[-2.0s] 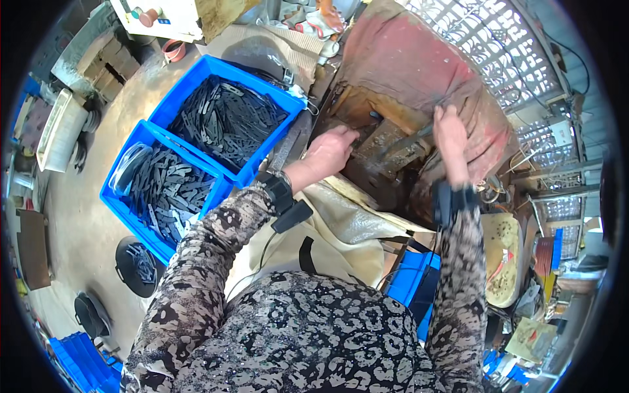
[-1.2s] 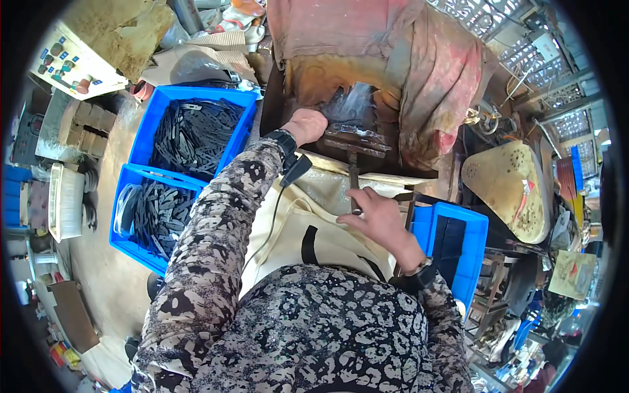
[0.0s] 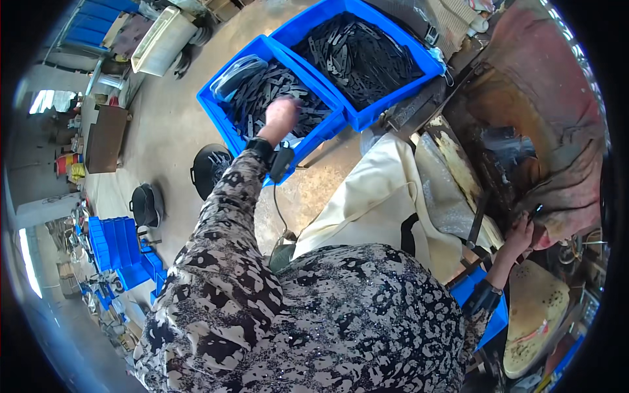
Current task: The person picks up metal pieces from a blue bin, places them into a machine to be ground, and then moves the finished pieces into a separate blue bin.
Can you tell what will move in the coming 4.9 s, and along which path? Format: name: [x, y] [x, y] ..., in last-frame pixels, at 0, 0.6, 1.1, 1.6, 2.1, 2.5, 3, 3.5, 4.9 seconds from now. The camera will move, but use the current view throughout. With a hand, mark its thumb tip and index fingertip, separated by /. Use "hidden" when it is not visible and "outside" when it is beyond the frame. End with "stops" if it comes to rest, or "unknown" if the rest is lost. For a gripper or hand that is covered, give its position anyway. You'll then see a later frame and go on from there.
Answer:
dark flat metal blade blank: [535, 213] [524, 198] [525, 197] [525, 196] [511, 167] [521, 197] [515, 263] [495, 300] [457, 312]
dark flat metal blade blank: hidden hidden hidden hidden [478, 116] [510, 174] [494, 159] [493, 158] hidden
left hand: [296, 110]/[298, 107] [299, 103]/[302, 98] [312, 98]/[311, 95] [289, 92]/[288, 88] [472, 106]/[474, 101] [500, 157]/[504, 157] [480, 137]/[489, 143] [481, 136]/[487, 143] [473, 223]/[493, 228]
right hand: [523, 217]/[522, 211] [515, 205]/[513, 209] [518, 203]/[515, 206] [518, 202]/[515, 206] [503, 181]/[503, 178] [516, 196]/[519, 193] [508, 260]/[508, 257] [493, 297]/[492, 297] [459, 310]/[461, 317]

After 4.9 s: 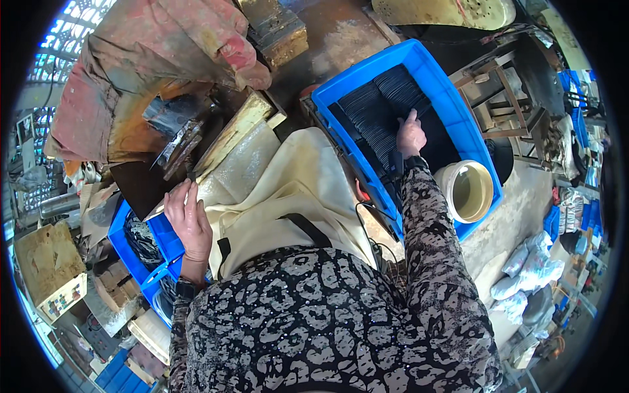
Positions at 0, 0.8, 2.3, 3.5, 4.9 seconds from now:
hinged metal clamp with lever handle: [184, 155] [166, 139] [140, 129] [140, 129] [166, 92]
dark flat metal blade blank: [403, 121] hidden [420, 113] [333, 45] [96, 55]
left hand: [201, 202]/[197, 184] [107, 130]/[104, 123] [81, 149]/[74, 141] [129, 185]/[119, 176] [140, 180]/[136, 175]
right hand: [400, 119]/[413, 113] [414, 114]/[422, 124] [416, 107]/[421, 119] [322, 46]/[330, 51] [96, 70]/[105, 47]

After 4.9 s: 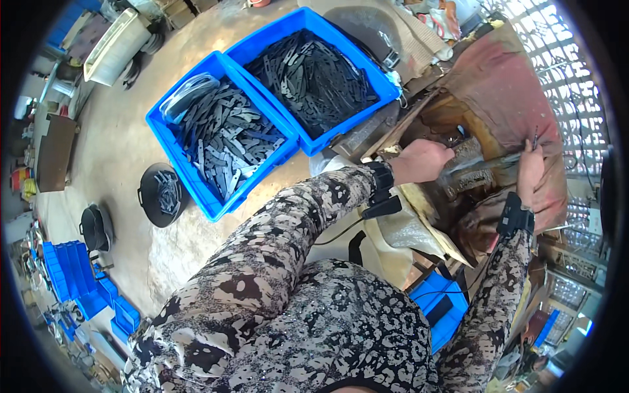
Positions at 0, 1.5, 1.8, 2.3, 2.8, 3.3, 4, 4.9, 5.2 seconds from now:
hinged metal clamp with lever handle: [474, 169] [466, 167] [465, 166] [472, 168] [473, 170] [472, 173] [473, 174] [482, 234] [488, 238]
dark flat metal blade blank: [536, 141] [525, 138] [525, 134] [519, 127] [517, 126] [516, 124] [517, 123] [397, 242] [422, 240]
dark flat metal blade blank: hidden hidden hidden hidden hidden hidden hidden [434, 164] [428, 151]
dark flat metal blade blank: hidden hidden [225, 95] [422, 128] [430, 135] [429, 132] [428, 128] [430, 143] [433, 149]
left hand: [439, 164]/[444, 159] [230, 122]/[234, 117] [233, 97]/[235, 99] [412, 139]/[422, 119] [417, 144]/[424, 144] [418, 146]/[423, 144] [418, 143]/[419, 141] [418, 147]/[421, 149] [412, 146]/[410, 146]
right hand: [527, 138]/[534, 146] [522, 135]/[528, 139] [520, 133]/[525, 137] [521, 139]/[521, 143] [517, 135]/[520, 139] [517, 135]/[519, 138] [520, 137]/[519, 138] [408, 242]/[417, 240] [417, 238]/[420, 231]

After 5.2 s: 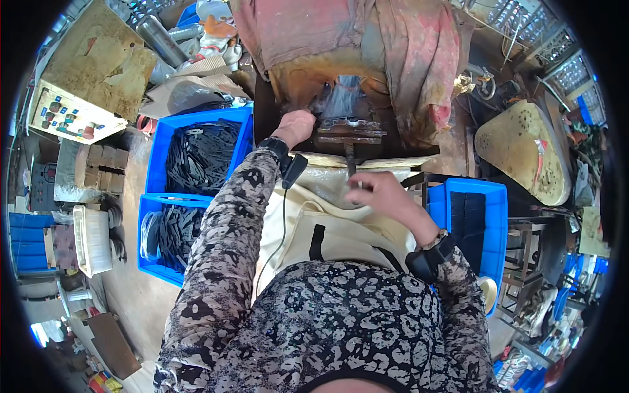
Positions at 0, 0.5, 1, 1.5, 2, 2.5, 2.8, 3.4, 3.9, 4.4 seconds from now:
hinged metal clamp with lever handle: [350, 144] [343, 145] [343, 145] [343, 145] [343, 145] [343, 145] [343, 145] [343, 109] [333, 94] [337, 98]
dark flat metal blade blank: [362, 187] [382, 138] [369, 121] [393, 120] [388, 119] [385, 119] [386, 119] [386, 120] [384, 123] [393, 121]
dark flat metal blade blank: [322, 114] [315, 99] [349, 131] [393, 120] [388, 119] [385, 119] [386, 119] [386, 120] [384, 123] [393, 121]
dark flat metal blade blank: [315, 112] [320, 116] [326, 122] [318, 93] [327, 120] [329, 123] [332, 123] hidden hidden hidden
left hand: [307, 125]/[308, 125] [303, 120]/[303, 122] [334, 144]/[332, 140] [302, 109]/[310, 98] [305, 124]/[324, 118] [301, 125]/[319, 120] [303, 141]/[321, 129] [346, 102]/[344, 85] [343, 38]/[331, 26] [253, 94]/[256, 83]
right hand: [354, 190]/[355, 181] [374, 139]/[368, 134] [358, 121]/[359, 114] [393, 130]/[397, 124] [389, 131]/[393, 126] [388, 132]/[391, 127] [387, 132]/[391, 126] [386, 132]/[390, 127] [387, 134]/[390, 128] [391, 131]/[395, 125]

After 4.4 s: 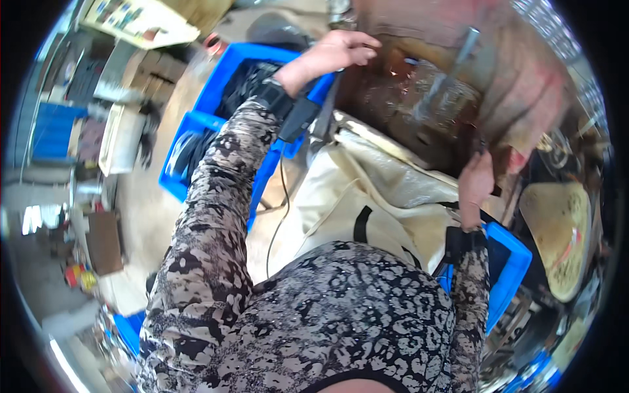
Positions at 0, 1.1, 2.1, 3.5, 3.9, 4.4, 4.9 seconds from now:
dark flat metal blade blank: hidden hidden [368, 73] [410, 101] [412, 102] [413, 102] hidden
left hand: [371, 54]/[375, 45] [294, 112]/[295, 114] [359, 87]/[363, 82] [396, 111]/[398, 107] stops

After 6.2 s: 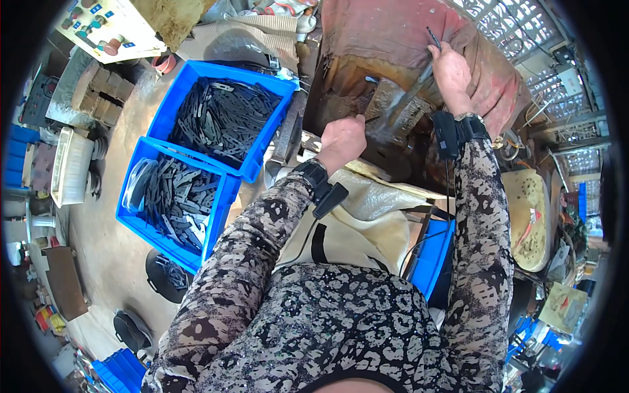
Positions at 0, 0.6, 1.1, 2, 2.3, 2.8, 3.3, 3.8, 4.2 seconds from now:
hinged metal clamp with lever handle: [401, 108] [400, 109] [398, 107] [399, 104] [395, 121] [378, 155] stops
dark flat metal blade blank: [434, 39] [437, 38] [436, 37] [431, 38] [423, 104] [360, 206] [408, 164] [410, 148] [413, 165]
dark flat metal blade blank: [434, 39] [437, 38] [436, 37] [431, 38] [423, 104] [360, 206] [409, 161] [410, 148] [410, 158]
dark flat metal blade blank: hidden hidden hidden hidden hidden [360, 126] [369, 106] [396, 153] [406, 152]
dark flat metal blade blank: [371, 120] [372, 120] [370, 120] [368, 108] [355, 89] hidden hidden hidden [377, 106]
left hand: [356, 132]/[357, 128] [357, 133]/[357, 130] [355, 134]/[356, 130] [350, 128]/[360, 113] [346, 115]/[361, 96] [338, 120]/[339, 120] [348, 123]/[344, 125] [389, 154]/[388, 147] [352, 137]/[370, 117]
right hand: [430, 46]/[440, 49] [431, 44]/[441, 46] [431, 44]/[439, 45] [424, 42]/[434, 45] [416, 110]/[421, 106] [366, 212]/[368, 202] [402, 164]/[396, 154] [409, 142]/[403, 135] [407, 153]/[401, 147]

